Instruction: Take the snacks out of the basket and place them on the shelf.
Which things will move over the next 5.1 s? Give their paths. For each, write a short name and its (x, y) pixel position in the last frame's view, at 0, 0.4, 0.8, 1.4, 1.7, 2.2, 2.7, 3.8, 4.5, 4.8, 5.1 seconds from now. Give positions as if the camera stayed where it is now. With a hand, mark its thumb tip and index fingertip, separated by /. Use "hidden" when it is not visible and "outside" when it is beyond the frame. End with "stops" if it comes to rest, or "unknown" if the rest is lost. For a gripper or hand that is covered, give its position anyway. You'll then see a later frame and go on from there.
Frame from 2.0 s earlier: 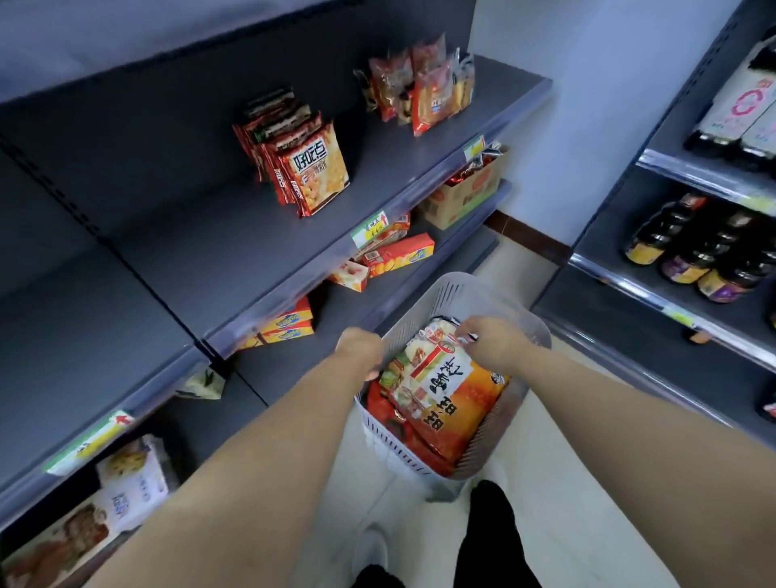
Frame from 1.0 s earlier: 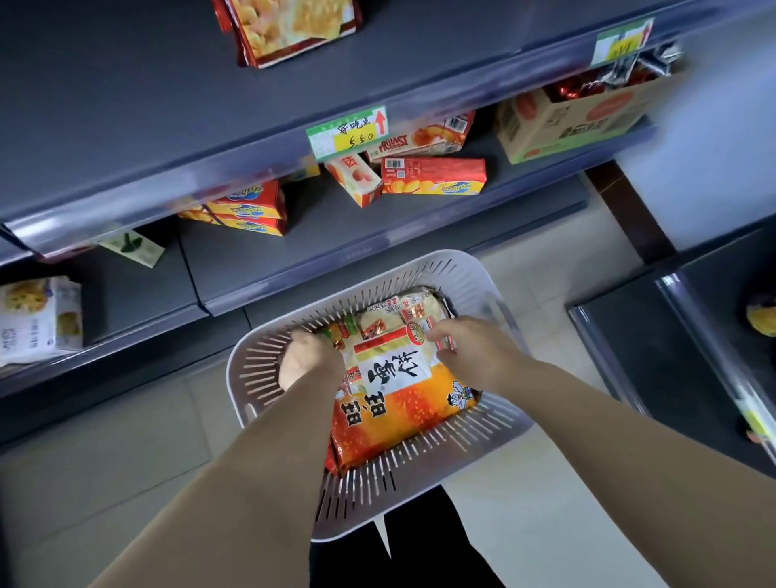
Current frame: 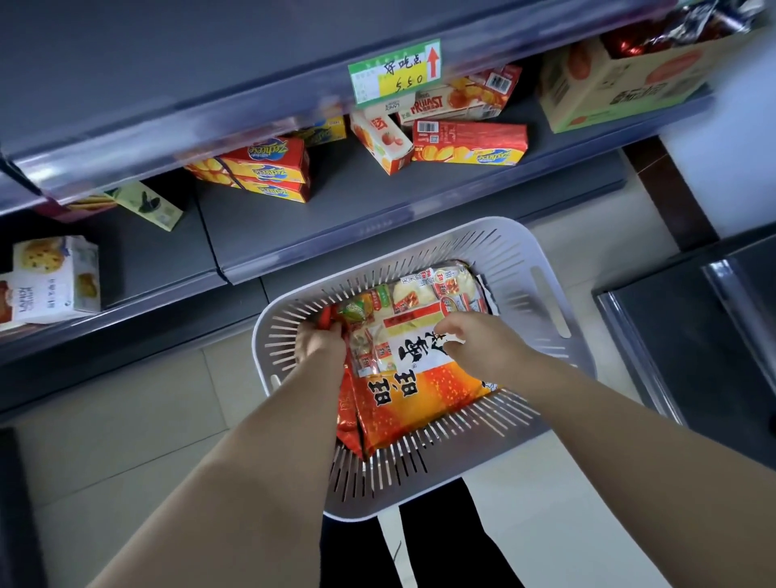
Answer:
large orange rice cracker bags: (410, 359) (401, 370) (368, 295) (215, 332) hidden hidden hidden hidden hidden hidden hidden
left hand: (340, 319)/(328, 331) (381, 290)/(376, 294) (375, 205)/(387, 193) unknown
right hand: (447, 339)/(434, 324) (442, 311)/(426, 239) (419, 254)/(440, 202) outside unknown

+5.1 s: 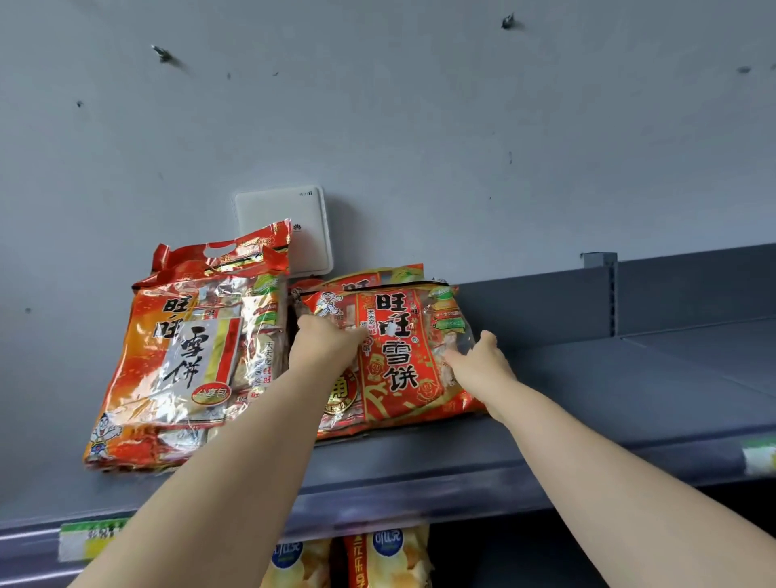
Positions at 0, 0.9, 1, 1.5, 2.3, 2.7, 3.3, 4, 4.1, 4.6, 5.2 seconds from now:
red rice cracker bag: (390, 358) (208, 345) (185, 366) (204, 376) (211, 368) (178, 379) stops
red rice cracker bag: (370, 276) (370, 276) (370, 276) (370, 276) (370, 276) (366, 327) (364, 331) (287, 307) (231, 327) (240, 374) (257, 379)
left hand: (364, 324)/(313, 326) (158, 329)/(100, 307) (149, 378)/(95, 334) (176, 433)/(111, 352) (189, 351)/(110, 306) (279, 318)/(278, 286) (331, 312)/(332, 288) (174, 300)/(122, 280) (99, 323)/(67, 310) (144, 412)/(127, 398) (86, 324)/(178, 346)
right hand: (444, 345)/(483, 332) (250, 353)/(299, 314) (198, 403)/(276, 329) (208, 445)/(281, 348) (234, 378)/(306, 340) (368, 345)/(408, 326) (404, 334)/(420, 334) (333, 338)/(340, 321) (276, 355)/(294, 334) (229, 430)/(292, 364) (236, 402)/(304, 355)

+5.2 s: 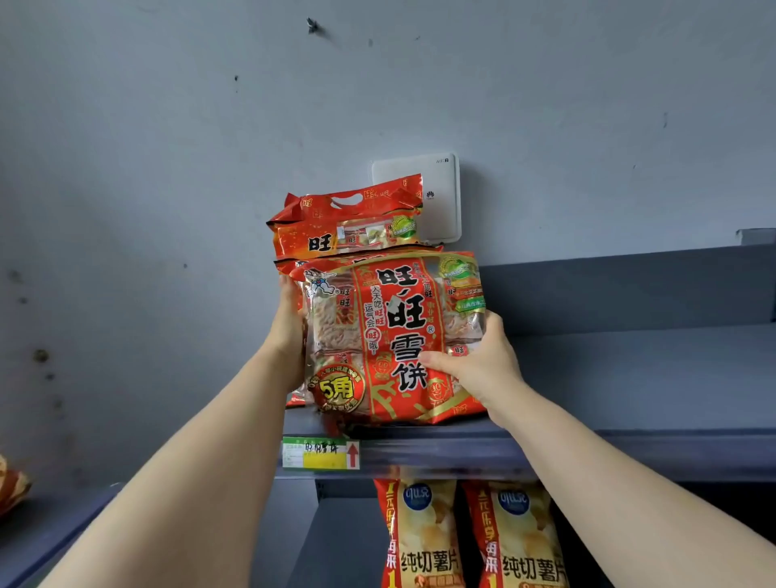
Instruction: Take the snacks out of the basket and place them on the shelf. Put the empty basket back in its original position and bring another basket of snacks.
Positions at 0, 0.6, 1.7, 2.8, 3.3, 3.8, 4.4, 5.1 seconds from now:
left hand: (288, 272)/(349, 299) (315, 253)/(313, 257) outside outside unknown
right hand: (416, 351)/(467, 314) (463, 352)/(513, 316) unknown

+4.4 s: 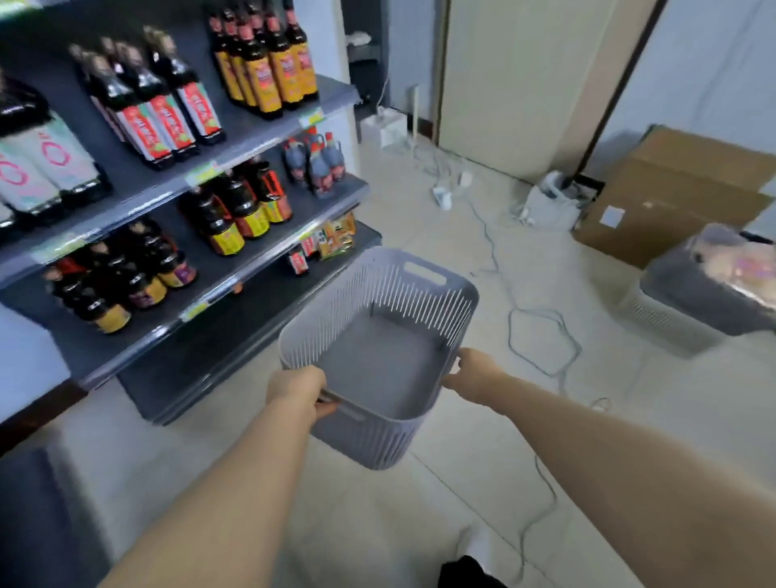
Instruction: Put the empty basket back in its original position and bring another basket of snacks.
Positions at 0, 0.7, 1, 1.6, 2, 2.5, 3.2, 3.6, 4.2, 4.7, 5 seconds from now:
gray slotted plastic basket: (378, 354) (601, 288) (689, 308) outside outside outside outside stops
gray slotted plastic basket: (715, 285) (715, 285) (715, 285) (715, 285) (715, 285) (715, 285) (715, 285) (715, 285) (715, 285) (725, 285) (733, 281)
left hand: (319, 390)/(320, 378) (569, 250)/(564, 245) (660, 252)/(654, 246) outside outside outside outside outside (721, 237)/(702, 251) (698, 228)/(684, 248) (703, 220)/(684, 244)
right hand: (444, 368)/(448, 365) (683, 294)/(680, 298) outside/(775, 318) outside outside outside outside outside outside outside outside

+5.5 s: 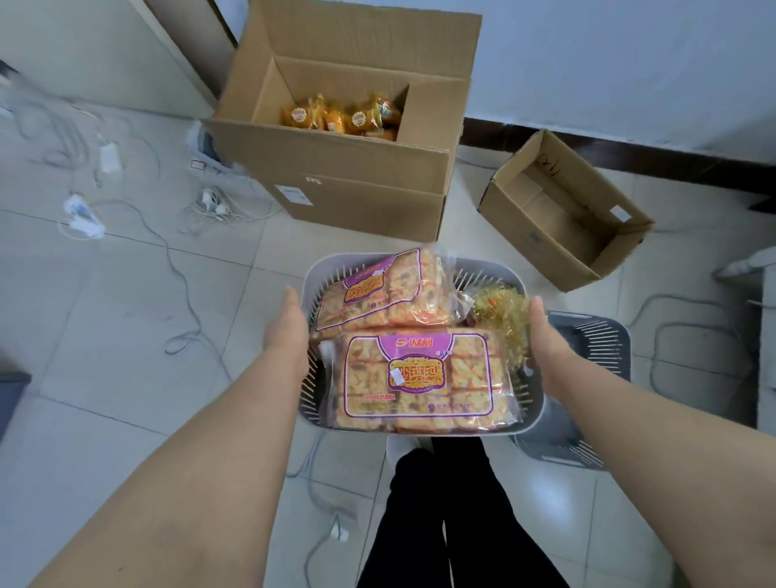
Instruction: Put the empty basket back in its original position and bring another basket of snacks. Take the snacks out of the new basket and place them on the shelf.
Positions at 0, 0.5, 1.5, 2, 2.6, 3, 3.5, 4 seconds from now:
gray slotted plastic basket: (421, 346) (340, 390) outside outside outside outside outside outside
left hand: (286, 284)/(302, 314) (85, 423)/(156, 431) unknown
right hand: (529, 294)/(513, 331) (409, 303)/(429, 329) outside unknown

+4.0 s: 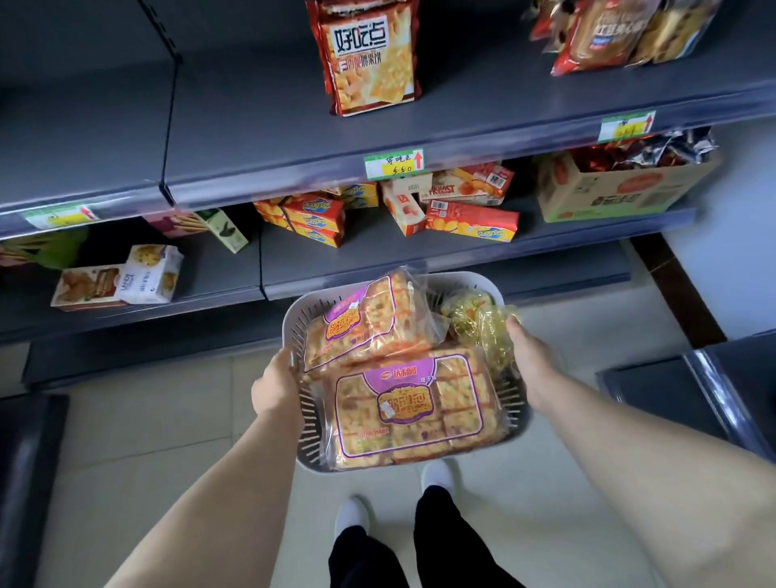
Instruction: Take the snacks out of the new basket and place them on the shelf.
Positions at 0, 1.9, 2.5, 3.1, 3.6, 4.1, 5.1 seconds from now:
clear pastry pack with purple label: (366, 323) (372, 327) (372, 330) (382, 309) (422, 274) (400, 236) (403, 222)
left hand: (291, 351)/(300, 362) (294, 337)/(299, 345) (297, 336)/(302, 342) (281, 341)/(291, 348) (274, 295)/(294, 333) (190, 351)/(194, 333) (207, 418)/(197, 388)
right hand: (506, 312)/(494, 346) (392, 319)/(429, 311) (367, 326)/(417, 316) (399, 313)/(411, 304) (461, 339)/(463, 330) (400, 366)/(434, 313) (581, 459)/(616, 366)

